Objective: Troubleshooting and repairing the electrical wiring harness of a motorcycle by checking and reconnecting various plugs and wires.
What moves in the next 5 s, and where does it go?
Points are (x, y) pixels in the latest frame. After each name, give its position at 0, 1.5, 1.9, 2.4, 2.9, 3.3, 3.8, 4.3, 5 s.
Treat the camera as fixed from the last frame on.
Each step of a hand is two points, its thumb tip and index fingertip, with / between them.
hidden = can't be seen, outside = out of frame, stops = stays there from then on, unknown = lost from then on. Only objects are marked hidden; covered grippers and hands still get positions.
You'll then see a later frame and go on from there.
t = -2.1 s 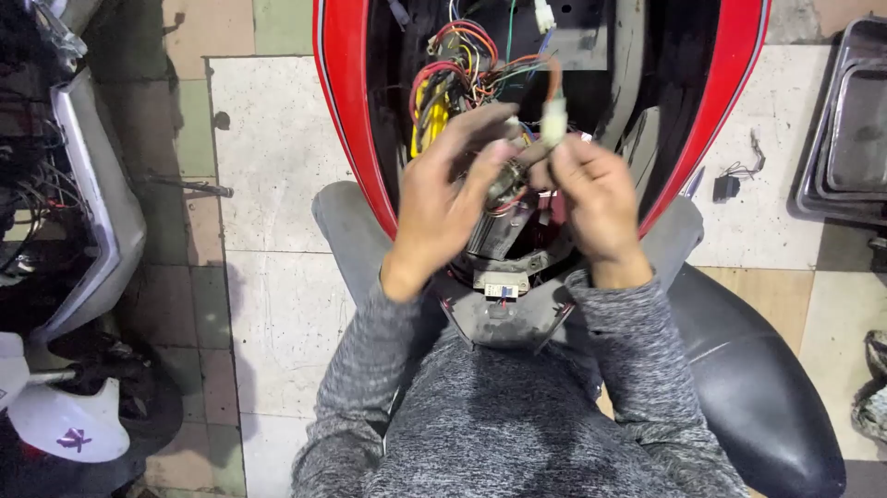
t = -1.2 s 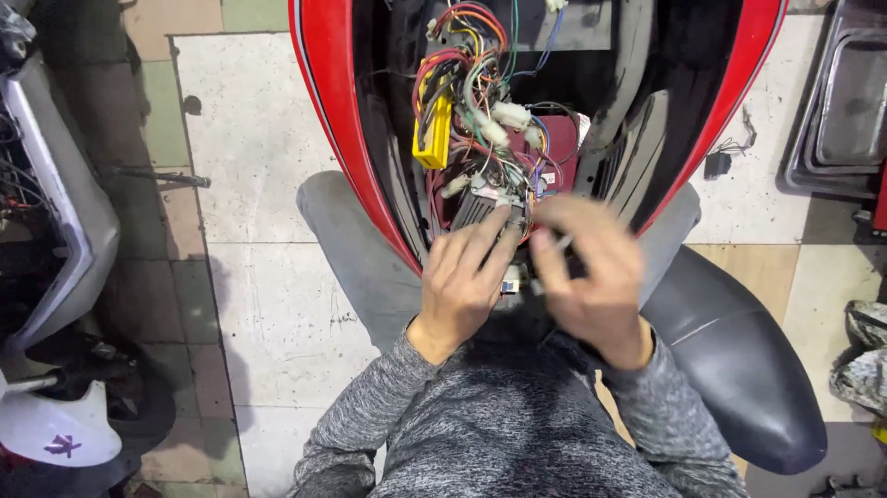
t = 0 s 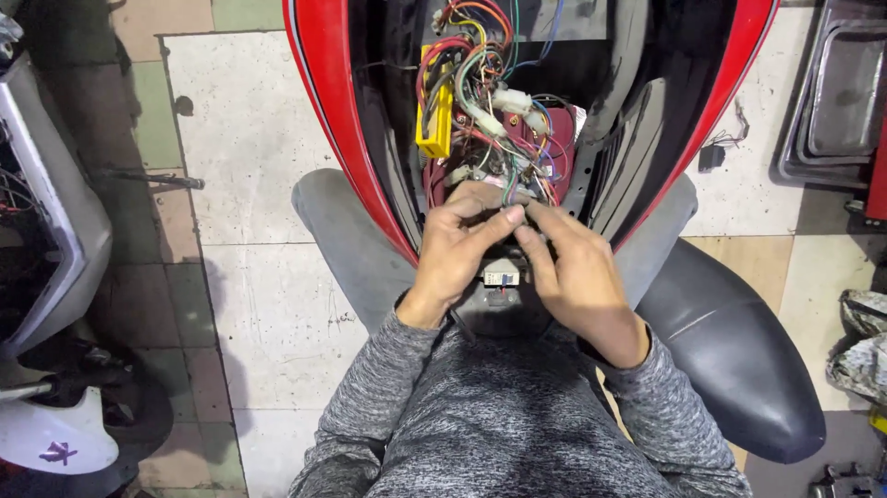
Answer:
multicolored wiring harness with white plugs: (496, 133) (495, 130) (498, 126) (496, 126) (488, 122) (488, 128) (490, 124) (496, 115) (490, 116)
left hand: (523, 212)/(513, 209) (510, 174)/(516, 188) (514, 176)/(520, 181) (514, 180)/(518, 187) (503, 180)/(512, 183) (486, 183)/(500, 192) (437, 154)/(439, 152) (479, 198)/(489, 216) (499, 189)/(497, 176)
right hand: (521, 227)/(520, 206) (516, 200)/(521, 210) (520, 204)/(526, 219) (538, 212)/(517, 210) (517, 207)/(498, 180) (508, 218)/(498, 223) (535, 231)/(521, 242) (547, 165)/(570, 128) (527, 150)/(518, 126)

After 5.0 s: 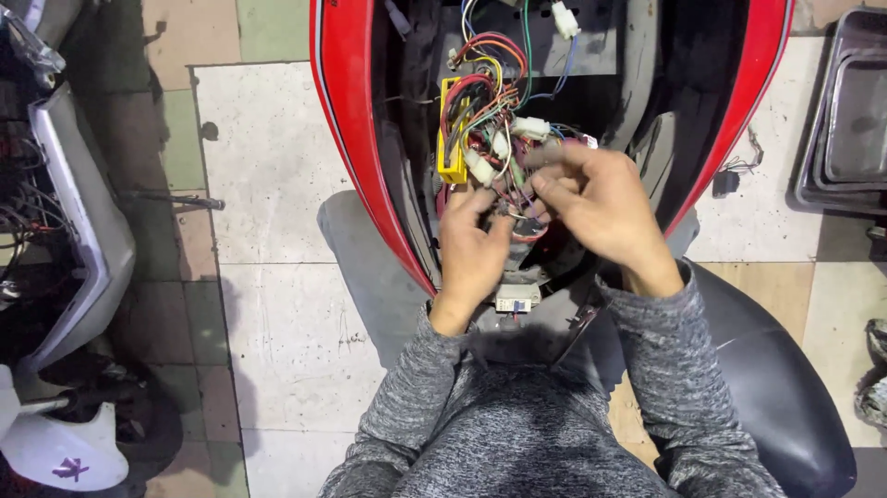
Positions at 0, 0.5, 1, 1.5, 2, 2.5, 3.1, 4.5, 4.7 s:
multicolored wiring harness with white plugs: (499, 149) (489, 146) (488, 144) (490, 146) (487, 148) (487, 138) (506, 135) (521, 119) (521, 117)
left hand: (508, 218)/(506, 205) (519, 195)/(507, 184) (495, 211)/(482, 186) (483, 206)/(463, 192) (495, 209)/(471, 183) (515, 198)/(486, 185) (488, 189)/(473, 171) (569, 175)/(531, 148) (550, 173)/(548, 140)
right hand: (535, 182)/(526, 159) (518, 194)/(505, 172) (537, 163)/(527, 157) (531, 212)/(520, 186) (527, 177)/(532, 176) (506, 175)/(509, 180) (578, 132)/(574, 118) (588, 135)/(581, 102) (581, 132)/(567, 108)

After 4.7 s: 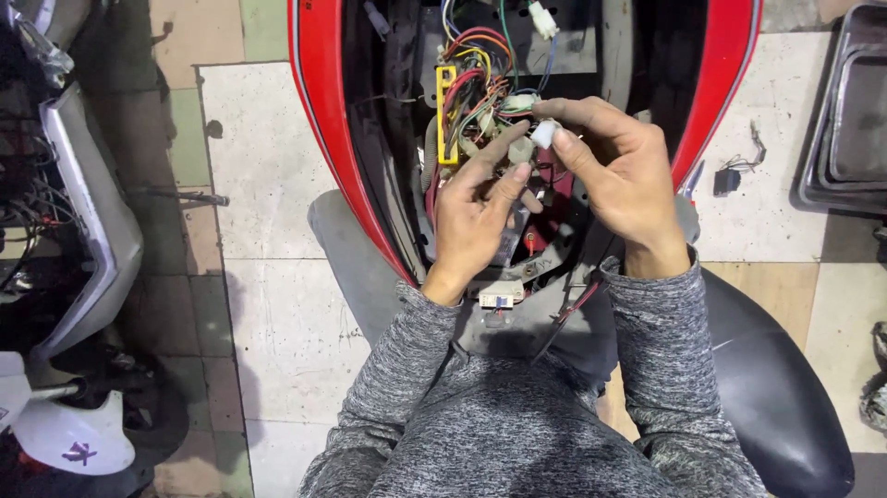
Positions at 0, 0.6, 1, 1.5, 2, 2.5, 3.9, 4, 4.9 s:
left hand: (522, 169)/(522, 136) (517, 173)/(519, 153) (517, 172)/(520, 155) (530, 170)/(522, 143) (537, 182)/(524, 152) (529, 183)/(519, 154) (505, 172)/(505, 140) (504, 169)/(502, 137) (534, 198)/(530, 167)
right hand: (551, 129)/(538, 105) (540, 141)/(529, 131) (543, 133)/(531, 125) (550, 134)/(539, 129) (556, 135)/(548, 128) (544, 142)/(536, 138) (533, 156)/(527, 150) (552, 157)/(563, 159) (554, 168)/(553, 173)

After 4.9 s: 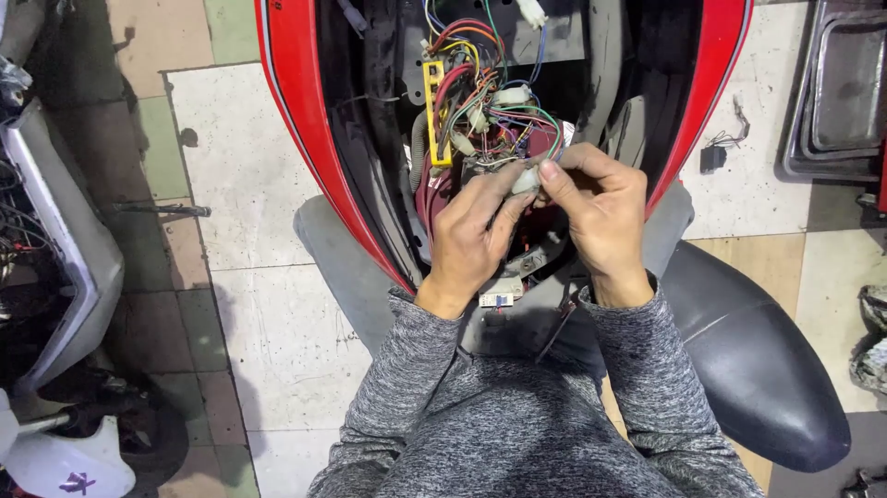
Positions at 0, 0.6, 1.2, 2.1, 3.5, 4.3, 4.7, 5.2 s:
multicolored wiring harness with white plugs: (493, 122) (492, 113) (492, 114) (490, 149) (477, 143) (479, 122) (478, 121) (469, 125)
left hand: (532, 196)/(526, 164) (527, 193)/(527, 167) (541, 195)/(541, 181) (485, 214)/(471, 189) (491, 176)/(485, 178) (449, 161)/(450, 140) (462, 158)/(464, 143) (446, 156)/(447, 139)
right hand: (550, 163)/(548, 168) (536, 172)/(527, 182) (547, 180)/(548, 150) (581, 212)/(551, 194) (511, 205)/(516, 199) (512, 159)/(506, 160) (520, 144)/(504, 170) (556, 139)/(534, 152)

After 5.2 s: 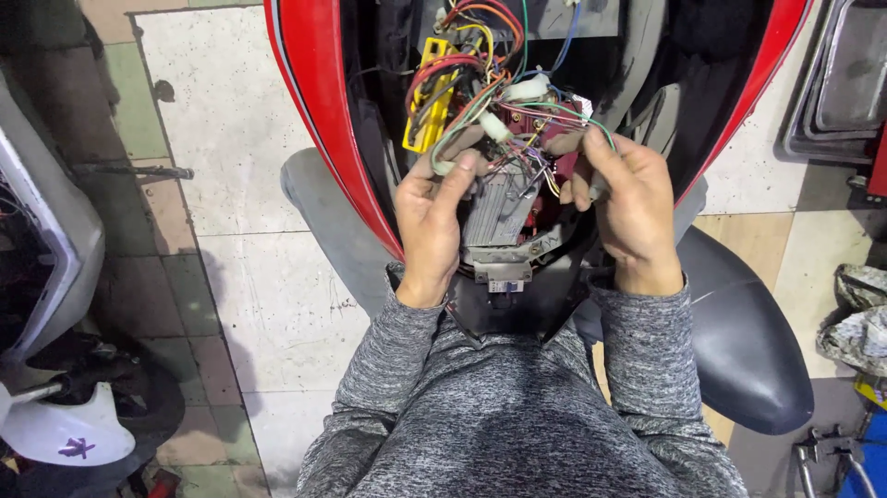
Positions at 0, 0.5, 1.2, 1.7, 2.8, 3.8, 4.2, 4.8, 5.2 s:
multicolored wiring harness with white plugs: (499, 116) (508, 120) (505, 123) (514, 119) (493, 128) (484, 137) stops
left hand: (476, 153)/(475, 132) (490, 163)/(484, 150) (471, 165)/(470, 148) (494, 178)/(486, 163) (489, 184)/(479, 189) (462, 181)/(460, 185) (463, 180)/(458, 187) (470, 185)/(468, 193) (470, 185)/(477, 187)
right hand: (589, 134)/(562, 146) (524, 208)/(536, 169) (580, 152)/(572, 160) (564, 163)/(558, 164) (504, 244)/(505, 218) (569, 173)/(552, 159) (580, 212)/(556, 163) (521, 188)/(520, 185) (543, 193)/(539, 175)

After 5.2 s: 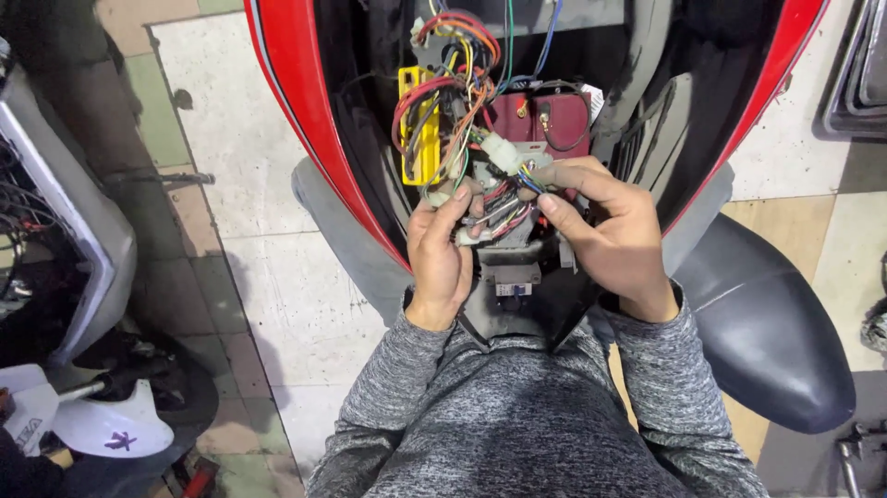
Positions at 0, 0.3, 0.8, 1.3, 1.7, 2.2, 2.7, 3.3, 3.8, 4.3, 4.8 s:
multicolored wiring harness with white plugs: (480, 144) (486, 146) (493, 145) (498, 143) (500, 147) (499, 147) (497, 148) (496, 148) (501, 141) (501, 134) (503, 133)
left hand: (466, 190)/(475, 192) (467, 190)/(476, 188) (470, 193)/(477, 189) (479, 195)/(470, 191) (478, 221)/(484, 197) (481, 226)/(482, 196) (498, 228)/(482, 194) (515, 242)/(479, 199) (520, 212)/(508, 209) (537, 214)/(518, 177) (516, 192)/(506, 175)
right hand: (539, 198)/(535, 180) (562, 171)/(552, 153) (571, 160)/(563, 147) (557, 169)/(559, 158) (560, 169)/(562, 161) (559, 171)/(562, 163) (558, 174)/(561, 163) (556, 174)/(561, 164) (567, 167)/(566, 151) (528, 226)/(555, 204) (554, 208)/(551, 206)

